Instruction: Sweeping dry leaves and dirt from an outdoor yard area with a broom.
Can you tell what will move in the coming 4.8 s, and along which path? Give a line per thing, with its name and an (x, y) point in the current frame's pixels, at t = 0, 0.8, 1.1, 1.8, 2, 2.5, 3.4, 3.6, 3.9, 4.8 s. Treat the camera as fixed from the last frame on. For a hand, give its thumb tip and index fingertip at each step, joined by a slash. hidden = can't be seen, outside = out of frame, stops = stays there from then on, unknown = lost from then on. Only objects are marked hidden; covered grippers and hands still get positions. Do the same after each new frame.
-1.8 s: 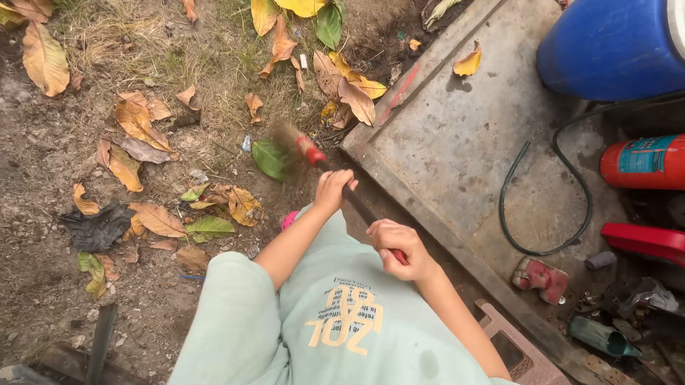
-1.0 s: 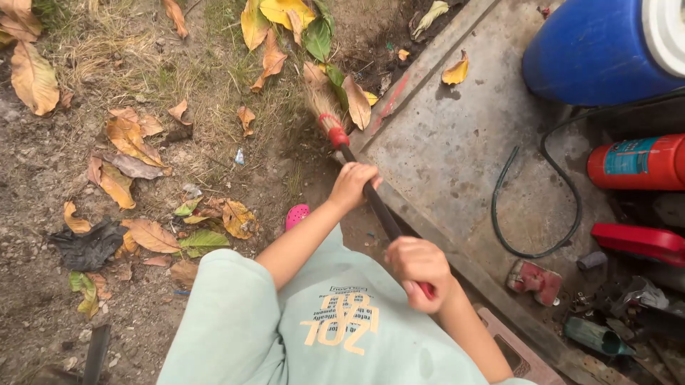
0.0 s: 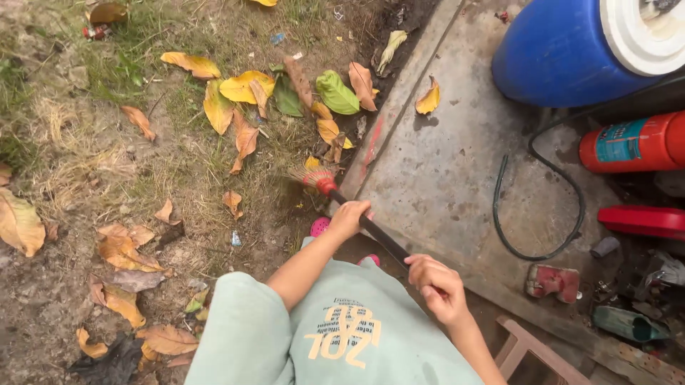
straw broom with black handle and red collar: (364, 221) (386, 233) (385, 234) (407, 222) (395, 244) (408, 240) (394, 204) (426, 167) (399, 202) (425, 196)
left hand: (376, 214)/(364, 210) (395, 226)/(391, 219) (389, 226)/(391, 220) (407, 211)/(410, 205) (396, 237)/(398, 229) (410, 233)/(413, 222) (396, 193)/(395, 183) (427, 157)/(425, 151) (402, 197)/(402, 191) (422, 190)/(423, 185)
right hand: (422, 286)/(428, 290) (524, 291)/(520, 297) (464, 282)/(472, 288) (508, 317)/(510, 320) (500, 292)/(502, 297) (537, 333)/(531, 334) (446, 245)/(453, 259) (514, 270)/(512, 282) (458, 241)/(463, 250) (533, 253)/(533, 266)

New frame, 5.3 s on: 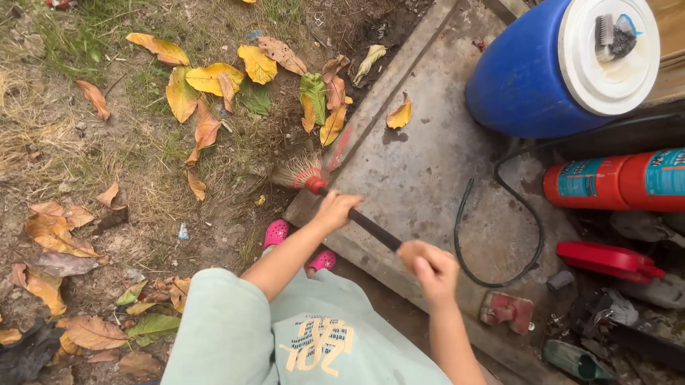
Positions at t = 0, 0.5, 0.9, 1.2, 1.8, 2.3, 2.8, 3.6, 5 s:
straw broom with black handle and red collar: (355, 216) (352, 164) (360, 90) (337, 83) (350, 82) (347, 90) (348, 90) (309, 109) (503, 142)
left hand: (359, 210)/(363, 203) (358, 171)/(365, 164) (377, 113)/(375, 106) (347, 107)/(349, 103) (358, 112)/(354, 111) (352, 116)/(350, 115) (355, 116)/(353, 116) (313, 134)/(308, 132) (492, 174)/(485, 166)
right hand: (416, 257)/(413, 266) (387, 176)/(386, 188) (413, 104)/(421, 130) (388, 84)/(392, 106) (396, 52)/(384, 72) (371, 75)/(367, 94) (381, 88)/(376, 109) (387, 145)/(383, 158) (536, 158)/(532, 149)

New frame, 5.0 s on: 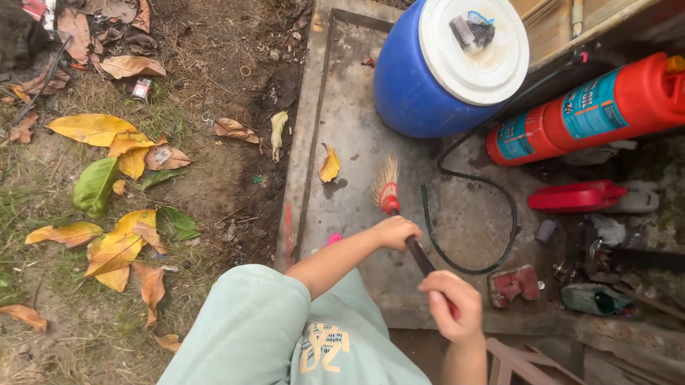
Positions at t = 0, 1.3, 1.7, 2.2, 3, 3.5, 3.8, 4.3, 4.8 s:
straw broom with black handle and red collar: (409, 240) (398, 93) (290, 43) (320, 32) (300, 95) (315, 121) (316, 88) (292, 107) (298, 223)
left hand: (419, 250)/(410, 241) (408, 112)/(394, 120) (313, 66)/(303, 63) (348, 48)/(337, 58) (319, 114)/(318, 113) (327, 136)/(326, 134) (325, 95)/(323, 99) (299, 112)/(297, 116) (314, 203)/(292, 208)
right hand: (433, 292)/(425, 288) (526, 78)/(520, 71) (302, 53)/(295, 55) (357, 9)/(348, 15) (339, 54)/(335, 61) (341, 84)/(337, 92) (390, 38)/(383, 44) (340, 57)/(335, 60) (307, 88)/(316, 116)

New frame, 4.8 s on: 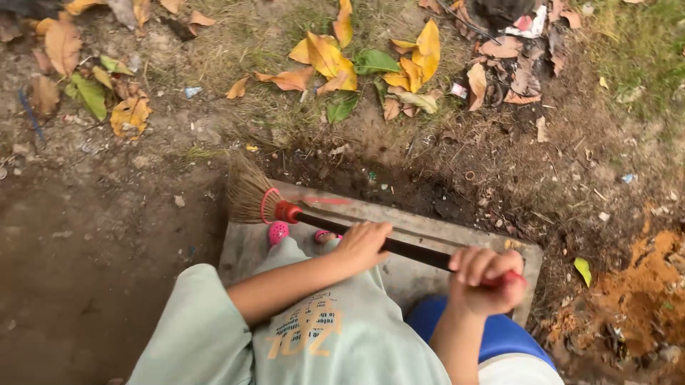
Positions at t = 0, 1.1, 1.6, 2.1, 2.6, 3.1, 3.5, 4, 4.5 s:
straw broom with black handle and red collar: (380, 243) (435, 195) (416, 151) (401, 215) (205, 278) (90, 273) outside outside outside
left hand: (388, 253)/(385, 234) (442, 195)/(446, 186) (426, 143)/(423, 145) (421, 213)/(413, 207) (245, 256)/(237, 251) (156, 248)/(148, 239) (38, 177)/(28, 168) (47, 90)/(44, 87) (2, 27)/outside
right hand: (519, 279)/(489, 279) (569, 256)/(550, 263) (437, 181)/(440, 187) (627, 210)/(585, 221) (258, 241)/(267, 241) (42, 234)/(74, 234) outside outside outside

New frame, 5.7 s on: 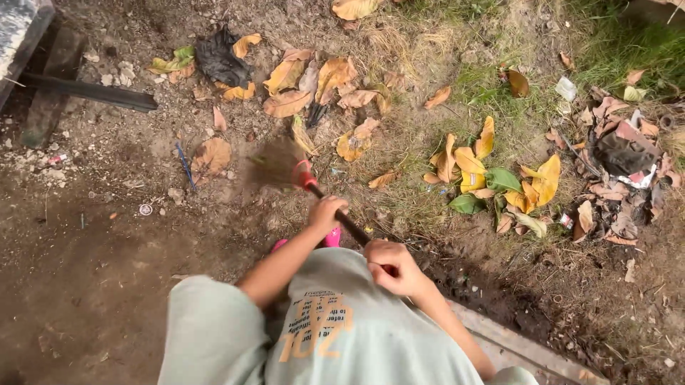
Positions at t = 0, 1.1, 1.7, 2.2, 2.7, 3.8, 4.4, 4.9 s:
straw broom with black handle and red collar: (339, 215) (411, 249) (452, 222) (450, 238) (436, 229) (437, 238) (253, 194) (178, 199)
left hand: (351, 211)/(350, 204) (414, 241)/(414, 238) (463, 214)/(463, 212) (456, 238)/(455, 237) (448, 226)/(448, 226) (449, 238)/(449, 230) (285, 178)/(287, 174) (218, 190)/(219, 180)
right hand: (379, 269)/(394, 271) (545, 359)/(539, 368) (470, 332)/(473, 336) (467, 324)/(483, 330) (481, 320)/(493, 322) (656, 323)/(652, 332) (249, 272)/(263, 272) (188, 230)/(215, 236)

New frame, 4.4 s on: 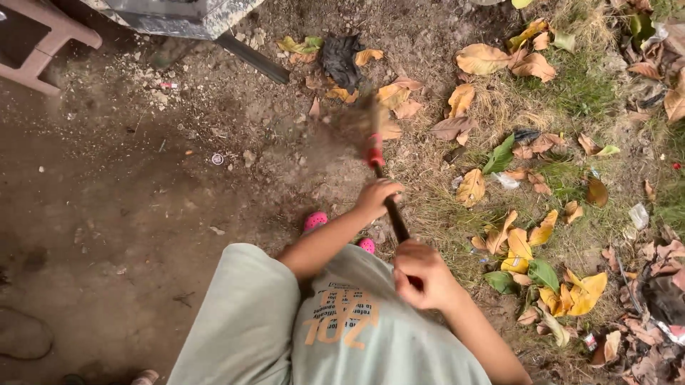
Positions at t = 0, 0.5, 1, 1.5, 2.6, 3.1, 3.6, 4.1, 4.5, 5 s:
straw broom with black handle and red collar: (389, 201) (328, 178) (425, 134) (465, 100) (454, 27) (401, 20) (422, 27) (513, 97) (489, 88) (578, 141)
left hand: (399, 194)/(401, 191) (339, 179)/(344, 171) (429, 149)/(429, 146) (464, 115)/(462, 117) (455, 69)/(436, 74) (399, 58)/(388, 58) (418, 60)/(413, 59) (534, 100)/(509, 100) (476, 123)/(462, 119) (553, 175)/(533, 170)
right hand: (397, 274)/(410, 280) (377, 219)/(383, 231) (557, 207)/(541, 216) (489, 131)/(499, 139) (602, 28)/(575, 55) (453, 7)/(451, 32) (450, 19)/(446, 40) unknown

